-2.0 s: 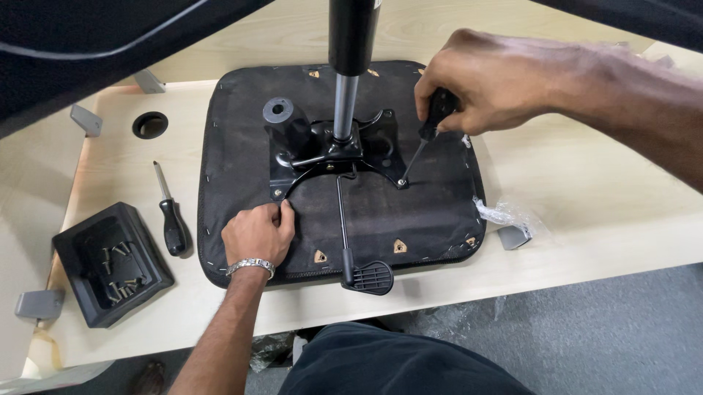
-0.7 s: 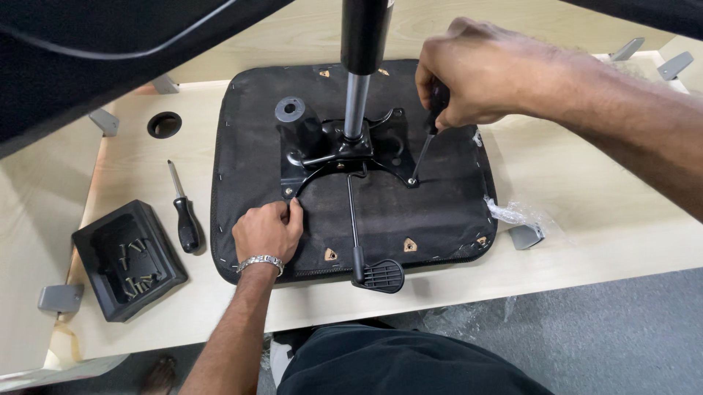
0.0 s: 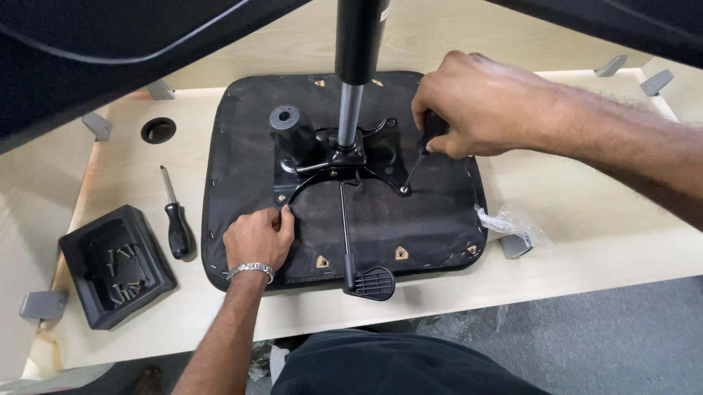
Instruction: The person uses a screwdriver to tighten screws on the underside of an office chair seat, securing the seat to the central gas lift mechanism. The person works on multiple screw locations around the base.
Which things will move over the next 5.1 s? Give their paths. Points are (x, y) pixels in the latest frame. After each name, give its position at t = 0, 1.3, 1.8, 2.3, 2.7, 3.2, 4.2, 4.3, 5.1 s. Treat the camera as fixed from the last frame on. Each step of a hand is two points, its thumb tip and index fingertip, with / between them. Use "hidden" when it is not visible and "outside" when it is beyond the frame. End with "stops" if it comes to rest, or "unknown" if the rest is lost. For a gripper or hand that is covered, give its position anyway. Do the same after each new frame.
long black-handled screwdriver: (428, 143) (429, 152) (433, 148) (441, 159) (442, 159) (436, 160) (434, 137) (431, 140) (422, 150)
left hand: (285, 208)/(282, 225) (348, 209)/(296, 160) (344, 209)/(290, 149) (337, 201)/(342, 178) (339, 203)/(339, 176) (340, 200)/(340, 176) stops
right hand: (438, 147)/(431, 125) (430, 167)/(440, 139) (437, 155)/(434, 133) (457, 166)/(438, 150) (461, 163)/(443, 151) (454, 170)/(430, 156) (433, 140)/(441, 120) (433, 151)/(427, 129) (418, 169)/(417, 150)

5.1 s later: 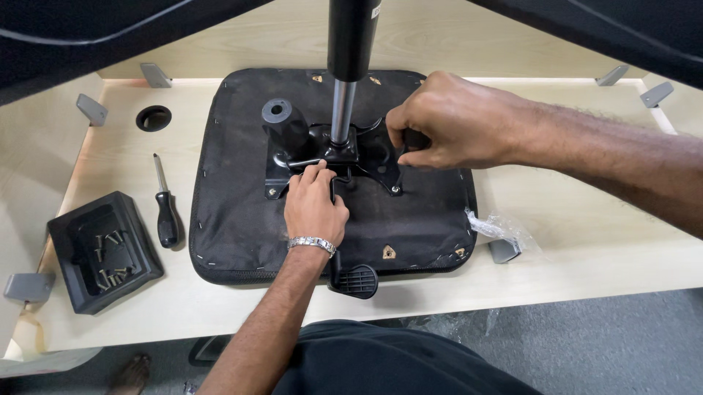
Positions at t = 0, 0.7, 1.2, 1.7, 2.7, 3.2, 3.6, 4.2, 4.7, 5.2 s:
long black-handled screwdriver: (412, 146) (423, 137) (423, 143) (419, 141) (422, 138) (413, 146) (423, 139) (421, 128) (416, 129) (394, 110)
left hand: (334, 199)/(332, 176) (334, 200)/(331, 177) (335, 198)/(331, 177) (335, 199)/(331, 178) (335, 198)/(331, 177) (336, 198)/(331, 177) (336, 195)/(332, 177) (335, 197)/(331, 179) (338, 195)/(333, 178) (341, 214)/(328, 168)
right hand: (407, 165)/(407, 145) (436, 138)/(444, 109) (440, 150)/(438, 127) (429, 151)/(428, 126) (432, 144)/(434, 128) (423, 137)/(433, 122) (436, 126)/(443, 119) (408, 71)/(404, 94) (414, 53)/(421, 81) (357, 104)/(373, 141)

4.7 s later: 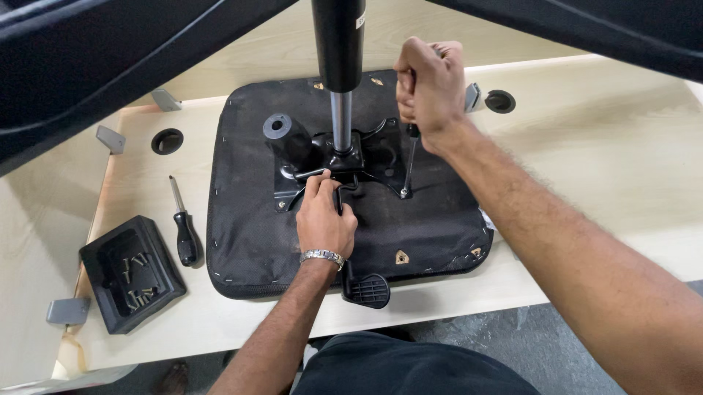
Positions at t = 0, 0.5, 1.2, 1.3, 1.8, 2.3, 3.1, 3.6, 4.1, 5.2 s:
long black-handled screwdriver: (413, 131) (385, 116) (404, 165) (407, 170) (466, 175) (462, 159) (459, 155) (438, 156) (368, 145) (386, 240)
left hand: (344, 202)/(338, 186) (349, 220)/(332, 176) (350, 253)/(347, 195) (350, 252)/(347, 195) (368, 236)/(337, 216) (304, 196)/(272, 187) (299, 191)/(279, 192) (298, 192)/(283, 193) (330, 194)/(272, 182) (339, 299)/(275, 217)
right hand: (404, 54)/(413, 83) (348, 114)/(368, 148) (393, 177)/(396, 154) (398, 179)/(398, 161) (396, 170)/(406, 116) (403, 162)/(403, 124) (403, 154)/(396, 121) (375, 155)/(368, 123) (346, 159)/(350, 144) (366, 287)/(382, 261)

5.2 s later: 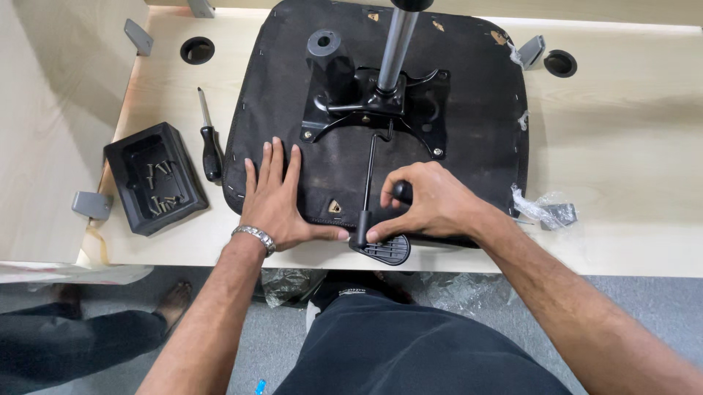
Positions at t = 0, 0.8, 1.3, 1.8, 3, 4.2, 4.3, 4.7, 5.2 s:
long black-handled screwdriver: (404, 193) (527, 231) (536, 240) (460, 189) (457, 188) (458, 185) stops
black plastic tray of screws: (156, 179) (156, 179) (156, 179) (125, 171) (254, 106) (258, 101) stops
left hand: (344, 245)/(289, 150) (354, 239)/(290, 151) (337, 230)/(288, 149) (177, 197)/(146, 192) (294, 157)/(273, 145) (272, 130)/(273, 125) (272, 135)/(274, 126) (270, 125)/(272, 124) (332, 113)/(322, 121)
right hand: (374, 238)/(396, 215) (419, 244)/(413, 187) (420, 242)/(423, 188) (424, 203)/(436, 184) (427, 197)/(438, 186) (428, 190)/(438, 188) stops

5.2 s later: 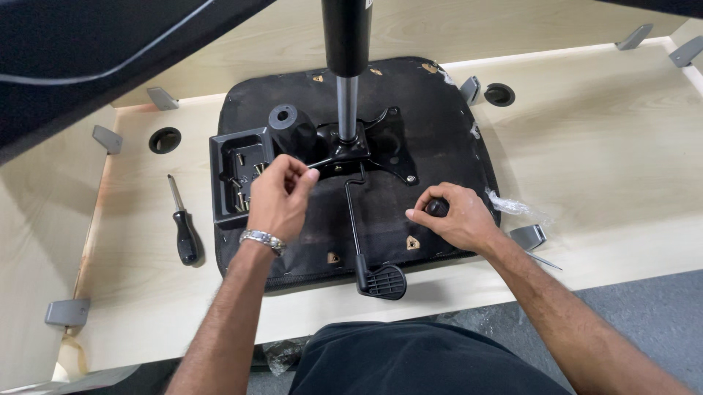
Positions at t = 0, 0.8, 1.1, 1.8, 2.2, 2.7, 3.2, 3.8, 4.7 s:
long black-handled screwdriver: (438, 207) (453, 206) (459, 208) (503, 276) (522, 257) (551, 273) (552, 272) (544, 267) (499, 220)
small metal screw: hidden (415, 215) (429, 223) (439, 246) (462, 221) (486, 236) (483, 234) (481, 235) hidden
left hand: (315, 170)/(307, 178) (403, 208)/(404, 207) (372, 204)/(367, 203) (345, 226)/(332, 201) (344, 241)/(337, 206) stops
right hand: (410, 216)/(422, 217) (412, 216)/(409, 206) (426, 220)/(430, 216) (441, 244)/(441, 238) (471, 217)/(467, 211) (496, 230)/(492, 227) (488, 237)/(488, 231) (489, 235)/(485, 229) (479, 230)/(499, 233)

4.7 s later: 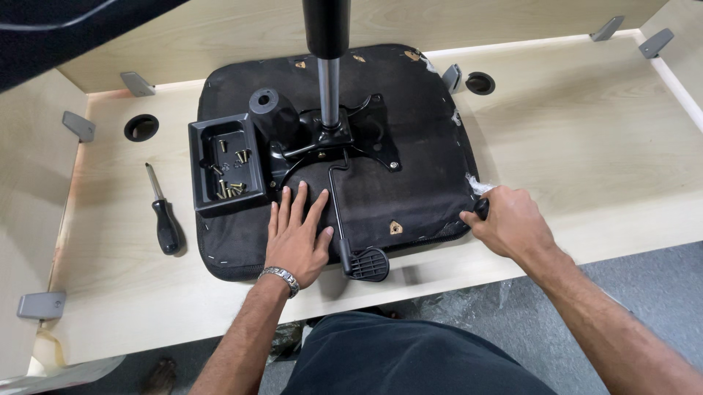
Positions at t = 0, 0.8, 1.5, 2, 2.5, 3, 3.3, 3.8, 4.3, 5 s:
long black-handled screwdriver: (482, 207) (485, 209) (488, 206) (502, 195) (533, 217) (521, 193) (528, 181) (525, 165) (524, 164) (518, 160)
left hand: (329, 232)/(324, 193) (328, 233)/(324, 194) (330, 233)/(325, 196) (257, 194)/(254, 193) (294, 194)/(289, 201) (318, 215)/(309, 224) stops
right hand: (463, 217)/(482, 221) (459, 216)/(481, 221) (460, 216)/(490, 229) (471, 204)/(486, 211) (496, 186)/(502, 173) (502, 165)/(520, 160) (515, 150)/(533, 145) (521, 143)/(554, 120) (524, 145)/(552, 116) (516, 153)/(525, 105)

